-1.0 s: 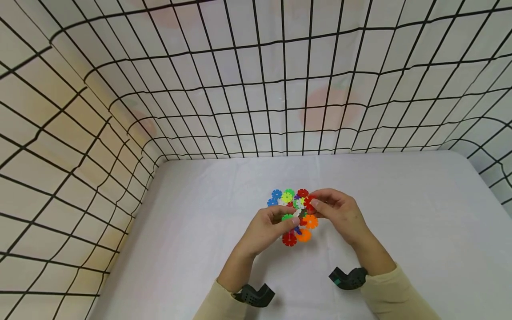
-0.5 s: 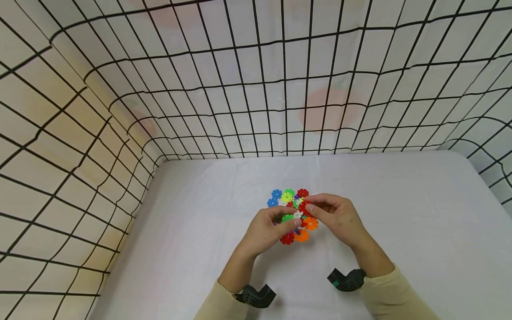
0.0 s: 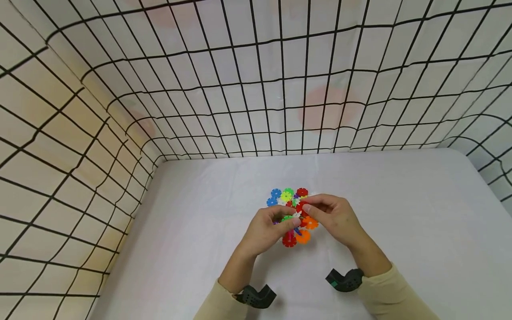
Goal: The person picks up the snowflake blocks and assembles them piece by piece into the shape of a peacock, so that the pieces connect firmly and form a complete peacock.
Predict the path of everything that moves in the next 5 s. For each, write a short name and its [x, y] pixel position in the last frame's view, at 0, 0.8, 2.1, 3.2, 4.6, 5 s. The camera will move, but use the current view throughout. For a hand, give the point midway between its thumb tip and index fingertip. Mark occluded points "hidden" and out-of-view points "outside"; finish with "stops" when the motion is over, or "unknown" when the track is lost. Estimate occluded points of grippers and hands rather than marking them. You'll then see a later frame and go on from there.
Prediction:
multicolored snowflake block assembly: [297, 225] [279, 208] [284, 209] stops
red snowflake block: [302, 208] [287, 220] [291, 221] [287, 221] stops
brown snowflake block: hidden [303, 212] [306, 200] stops
left hand: [302, 216] [278, 198] [285, 201] stops

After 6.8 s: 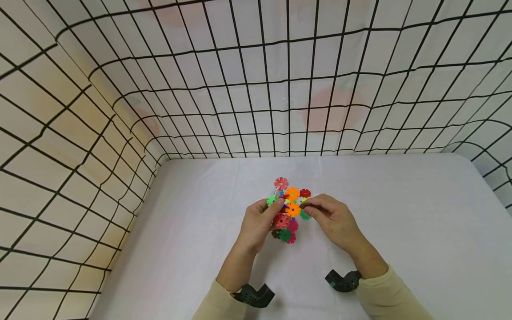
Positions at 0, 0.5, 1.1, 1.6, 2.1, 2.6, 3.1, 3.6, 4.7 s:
green snowflake block: [305, 214] [305, 214] [305, 214] [305, 214] [305, 214] [307, 212] [303, 205] [303, 207] [306, 203]

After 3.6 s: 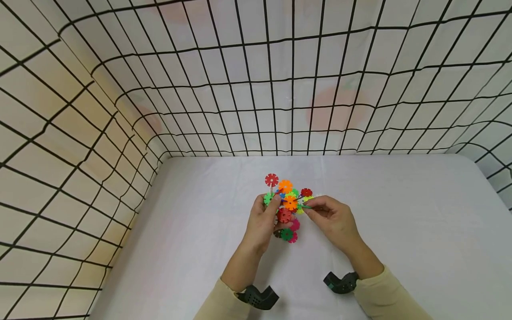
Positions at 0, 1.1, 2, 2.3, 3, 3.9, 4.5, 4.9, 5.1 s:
green snowflake block: [306, 207] [309, 203] [303, 190] hidden hidden [302, 197] [304, 197] [305, 197] [303, 192]
pink snowflake block: [294, 225] [294, 225] [296, 224] [302, 208] [304, 203] stops
left hand: [283, 196] [288, 197] [286, 196] [284, 194] [288, 197] [292, 202] [294, 203] [293, 201] [290, 199]
right hand: [309, 210] [311, 205] [298, 225] [305, 211] [308, 206] [305, 208] [306, 209] [306, 208] [307, 204]

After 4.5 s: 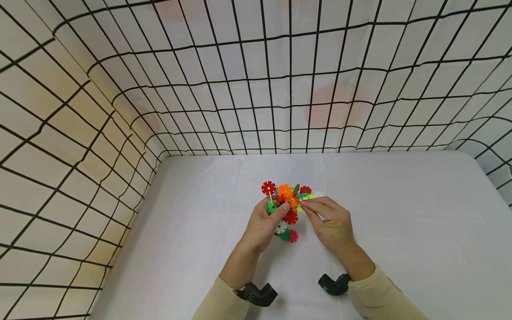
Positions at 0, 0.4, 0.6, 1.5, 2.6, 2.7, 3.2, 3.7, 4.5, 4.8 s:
multicolored snowflake block assembly: [284, 204] [283, 203] [282, 202] [283, 196] [283, 195] [283, 195] [285, 197] [284, 198] [285, 197] [279, 194]
red snowflake block: [290, 217] [292, 214] [292, 212] [298, 198] [299, 199] [299, 199] [299, 201] [298, 204] [299, 201] [294, 195]
brown snowflake block: [297, 189] [297, 189] [294, 186] [290, 176] [290, 175] [290, 176] [292, 177] [292, 179] [291, 177] [284, 173]
green snowflake block: [302, 196] [303, 195] [302, 190] [298, 180] [299, 178] [299, 178] [301, 181] [301, 182] [300, 180] [293, 175]
pink snowflake block: [302, 204] [303, 201] [303, 201] hidden hidden hidden hidden hidden hidden [298, 183]
green snowflake block: [285, 235] [285, 235] [285, 235] [284, 230] [314, 196] [313, 196] [312, 199] [311, 203] [311, 199] [306, 192]
right hand: [305, 207] [305, 206] [306, 202] [290, 226] [319, 199] [319, 200] [318, 203] [317, 205] [313, 201] [297, 219]

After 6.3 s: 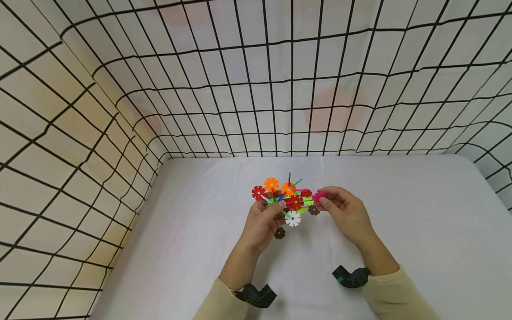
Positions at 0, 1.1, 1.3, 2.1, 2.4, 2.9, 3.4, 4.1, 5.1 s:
brown snowflake block: [290, 179] [300, 186] [300, 186] [299, 185] [289, 177] [281, 178] [280, 177] [279, 178] [280, 184]
green snowflake block: [298, 182] [306, 192] [307, 192] [305, 190] [296, 182] [290, 179] [289, 177] [288, 177] [290, 182]
pink snowflake block: hidden [307, 198] [307, 199] hidden hidden [296, 185] [296, 184] [296, 184] [296, 188]
green snowflake block: hidden [313, 212] [313, 212] [312, 212] [307, 200] [308, 194] [308, 193] [307, 192] [307, 196]
pink snowflake block: [318, 197] [311, 205] [311, 206] [310, 204] [304, 193] [301, 189] stops
brown snowflake block: [314, 210] [314, 210] [314, 210] [314, 210] [314, 210] [314, 210] [309, 199] [312, 202] [310, 205]
right hand: [321, 198] [318, 208] [318, 209] [318, 205] [318, 205] [318, 211] [316, 202] [315, 206] [313, 208]

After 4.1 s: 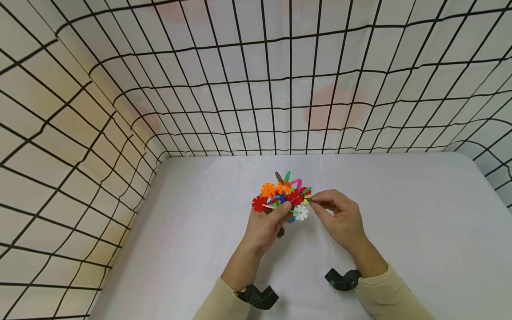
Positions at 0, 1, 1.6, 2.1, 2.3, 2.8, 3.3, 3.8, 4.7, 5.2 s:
multicolored snowflake block assembly: [282, 197] [283, 201] [276, 194] [281, 200] [286, 205] [287, 207] [291, 211] [292, 211] [291, 215] [290, 217]
red snowflake block: [296, 198] [296, 202] [290, 196] [294, 207] [296, 213] [294, 216] [290, 225] [291, 226] [289, 230] [287, 233]
brown snowflake block: [278, 177] [279, 183] [276, 174] [291, 179] [300, 185] [305, 198] [310, 211] [312, 211] [312, 218] [311, 221]
green snowflake block: [287, 176] [289, 181] [286, 175] [300, 184] [307, 192] [309, 200] [312, 221] [313, 220] [311, 227] [310, 230]
pink snowflake block: [295, 182] [295, 186] [291, 181] hidden hidden hidden [306, 229] [307, 228] [305, 235] [303, 237]
green snowflake block: [306, 190] [306, 194] [303, 192] [307, 207] [310, 216] [306, 224] [296, 239] [298, 239] hidden hidden
pink snowflake block: [299, 185] [298, 188] [295, 185] [304, 198] [308, 208] [307, 214] [302, 232] [304, 232] [300, 237] [298, 240]
brown snowflake block: [311, 201] [309, 203] hidden hidden hidden [299, 231] [287, 239] [288, 240] [285, 243] [282, 245]
blue snowflake block: [291, 220] [291, 220] [291, 220] [298, 215] [301, 213] [308, 208] [313, 200] [311, 200] [309, 204] [308, 205]
left hand: [292, 195] [294, 200] [283, 193] [284, 196] [287, 198] [285, 195] [292, 203] [293, 204] [294, 208] [294, 210]
right hand: [314, 204] [312, 206] [301, 208] [293, 221] [296, 219] [309, 206] [318, 200] [317, 203] [315, 207] [312, 208]

